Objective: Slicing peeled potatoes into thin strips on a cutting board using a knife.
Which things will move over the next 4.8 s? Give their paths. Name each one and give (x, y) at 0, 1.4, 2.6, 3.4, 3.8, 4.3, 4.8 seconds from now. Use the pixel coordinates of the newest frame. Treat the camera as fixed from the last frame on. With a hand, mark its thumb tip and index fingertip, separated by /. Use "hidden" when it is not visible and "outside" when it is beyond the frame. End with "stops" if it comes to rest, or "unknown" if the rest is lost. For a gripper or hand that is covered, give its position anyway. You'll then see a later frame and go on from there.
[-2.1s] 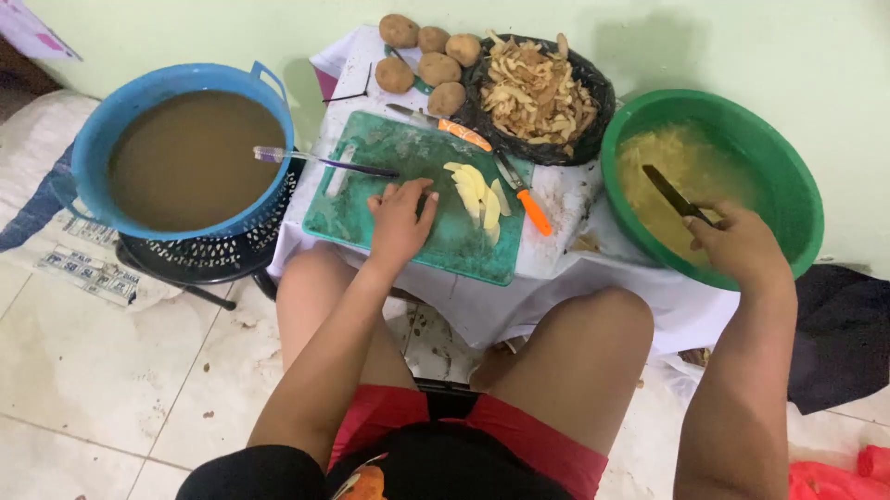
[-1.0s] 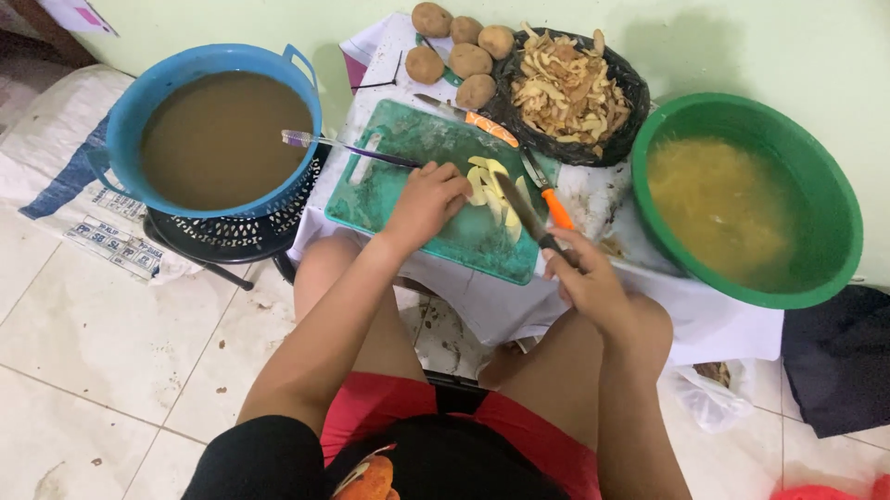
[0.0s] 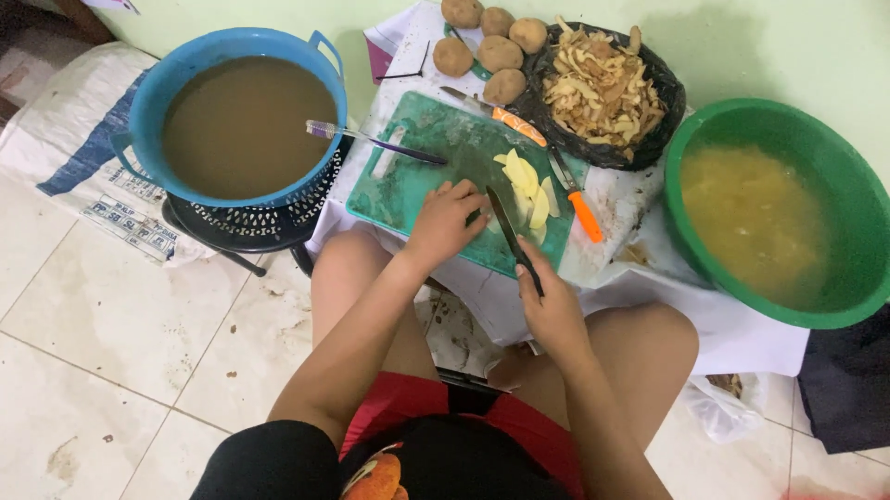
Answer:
right hand: (526, 264)/(522, 237) (521, 277)/(518, 251) (514, 273)/(513, 244) (517, 280)/(515, 251) (509, 264)/(506, 236) (520, 278)/(517, 247) (510, 267)/(507, 241)

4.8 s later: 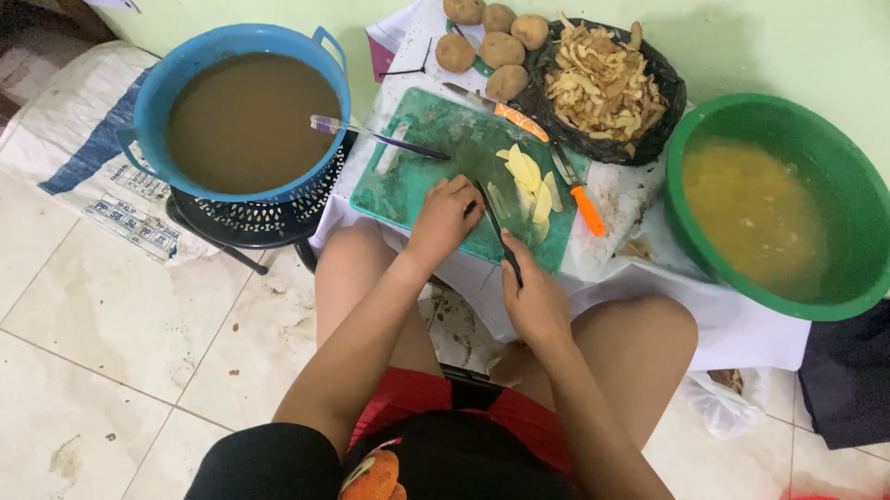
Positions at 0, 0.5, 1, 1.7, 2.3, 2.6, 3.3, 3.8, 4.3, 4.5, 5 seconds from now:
black-handled kitchen knife: (501, 236) (537, 237) (543, 258) (760, 216) (768, 229) (724, 222) (729, 213) (772, 223) (534, 243) (526, 254) (511, 229)
potato slice cut into thin strips: (496, 200) (495, 202) (497, 206) (746, 152) hidden hidden hidden hidden hidden hidden hidden
potato slice cut into thin strips: hidden hidden hidden hidden hidden (511, 163) (512, 169) (489, 195) (489, 195) (489, 195) (486, 202)
left hand: (480, 206)/(479, 209) (482, 203)/(481, 204) (485, 205)/(488, 207) (481, 204)/(482, 180) (483, 196)/(486, 181) (519, 191)/(516, 178) (507, 155)/(498, 158) (489, 171)/(485, 149) (473, 191)/(471, 188) (475, 194)/(472, 190) (483, 212)/(481, 192)
right hand: (511, 264)/(507, 239) (547, 266)/(544, 239) (562, 265)/(549, 248) (778, 237)/(781, 224) (764, 250)/(774, 221) (727, 251)/(734, 227) (728, 246)/(739, 223) (754, 250)/(776, 225) (536, 262)/(539, 244) (530, 277)/(529, 258) (521, 253)/(521, 229)

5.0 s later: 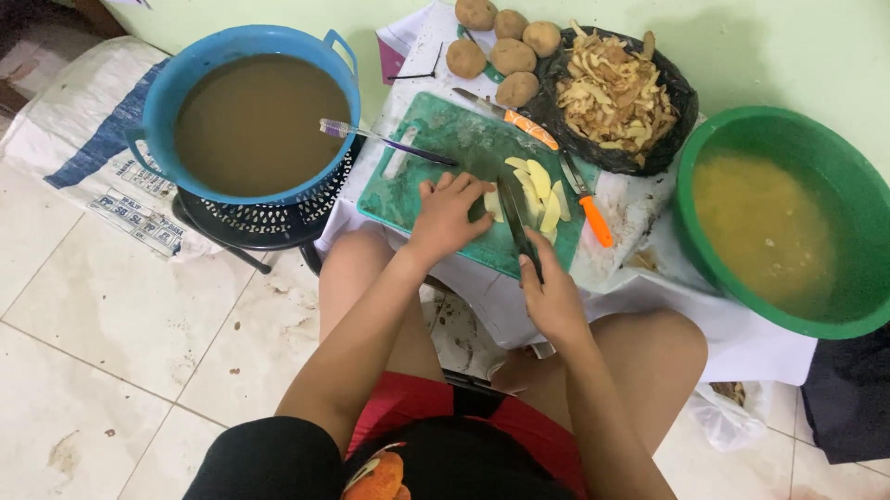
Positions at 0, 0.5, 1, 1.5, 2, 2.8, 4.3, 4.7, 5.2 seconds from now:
black-handled kitchen knife: (519, 233) (518, 231) (505, 220) (520, 256) (514, 238) (515, 243) (507, 240) stops
right hand: (529, 258)/(529, 234) (527, 253)/(527, 225) (513, 247)/(509, 219) (529, 285)/(524, 256) (523, 263)/(519, 235) (526, 273)/(523, 246) (516, 266)/(513, 239) stops

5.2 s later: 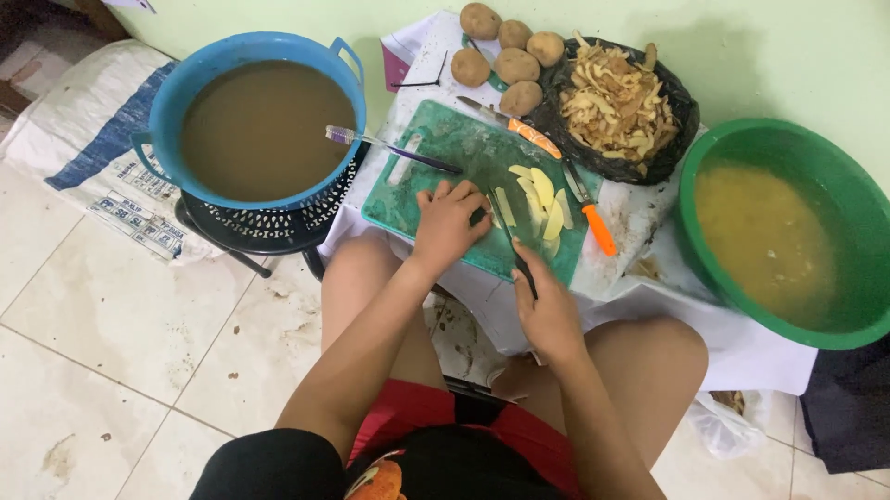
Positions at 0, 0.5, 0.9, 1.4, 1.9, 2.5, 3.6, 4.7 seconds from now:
black-handled kitchen knife: (512, 244) (503, 235) (514, 256) (511, 249) (511, 249) (565, 260) (759, 248) (774, 223)
potato slice cut into thin strips: (502, 207) (504, 206) (504, 207) (504, 205) (506, 204) (506, 205) (746, 190) hidden
left hand: (487, 217)/(483, 212) (487, 216)/(482, 213) (486, 215)/(484, 214) (486, 214)/(485, 213) (485, 214)/(483, 214) (494, 208)/(493, 209) (487, 203)/(486, 183) (546, 206)/(547, 185)
right hand: (518, 272)/(516, 244) (510, 264)/(508, 235) (523, 285)/(520, 258) (518, 275)/(516, 249) (520, 271)/(514, 243) (582, 275)/(574, 252) (775, 263)/(772, 253) (763, 258)/(780, 239)

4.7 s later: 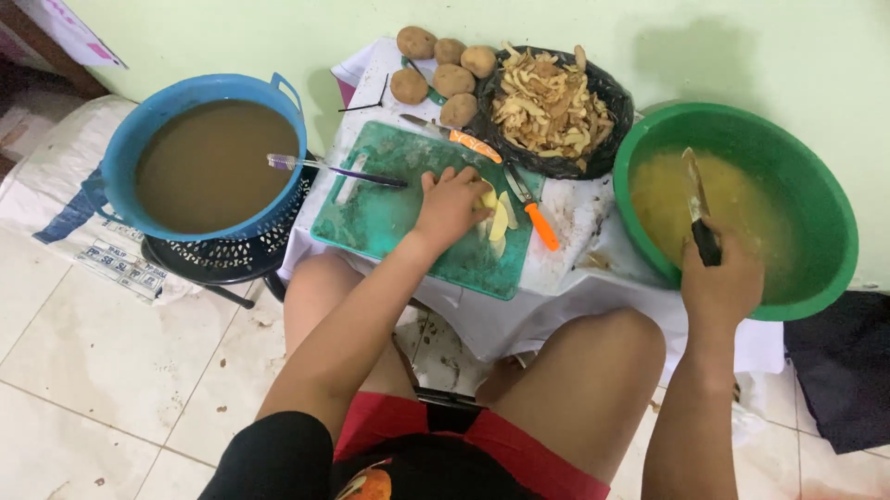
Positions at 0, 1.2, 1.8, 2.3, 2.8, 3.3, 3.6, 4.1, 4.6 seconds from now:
black-handled kitchen knife: (698, 211) (488, 251) (467, 251) (492, 247) (501, 245) (503, 247) (466, 252) (451, 247) (450, 235)
pale yellow potato slice: (487, 196) (440, 222) (441, 225) stops
left hand: (488, 214)/(486, 194) (439, 245)/(436, 216) (441, 247)/(442, 230) (450, 228)/(451, 207) (478, 201)/(476, 202) (436, 194)/(453, 178) (438, 225)/(437, 225) (438, 219)/(433, 229) (441, 229)/(439, 222)
right hand: (692, 245)/(706, 226) (493, 285)/(497, 256) (473, 274)/(479, 250) (499, 278)/(501, 261) (504, 277)/(507, 259) (505, 276)/(511, 256) (471, 274)/(474, 246) (457, 274)/(459, 243) (457, 265)/(456, 234)

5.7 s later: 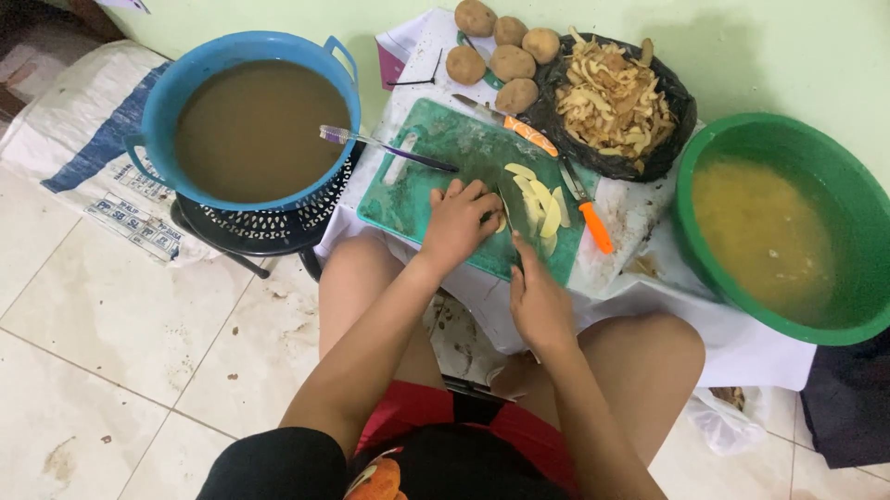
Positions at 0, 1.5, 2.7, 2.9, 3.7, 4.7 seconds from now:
black-handled kitchen knife: (513, 233) (521, 249) (517, 245) (513, 245) (526, 273) (516, 247)
right hand: (519, 269)/(518, 239) (527, 281)/(528, 249) (522, 279)/(524, 249) (521, 278)/(521, 246) (533, 306)/(534, 274) (523, 278)/(520, 245)

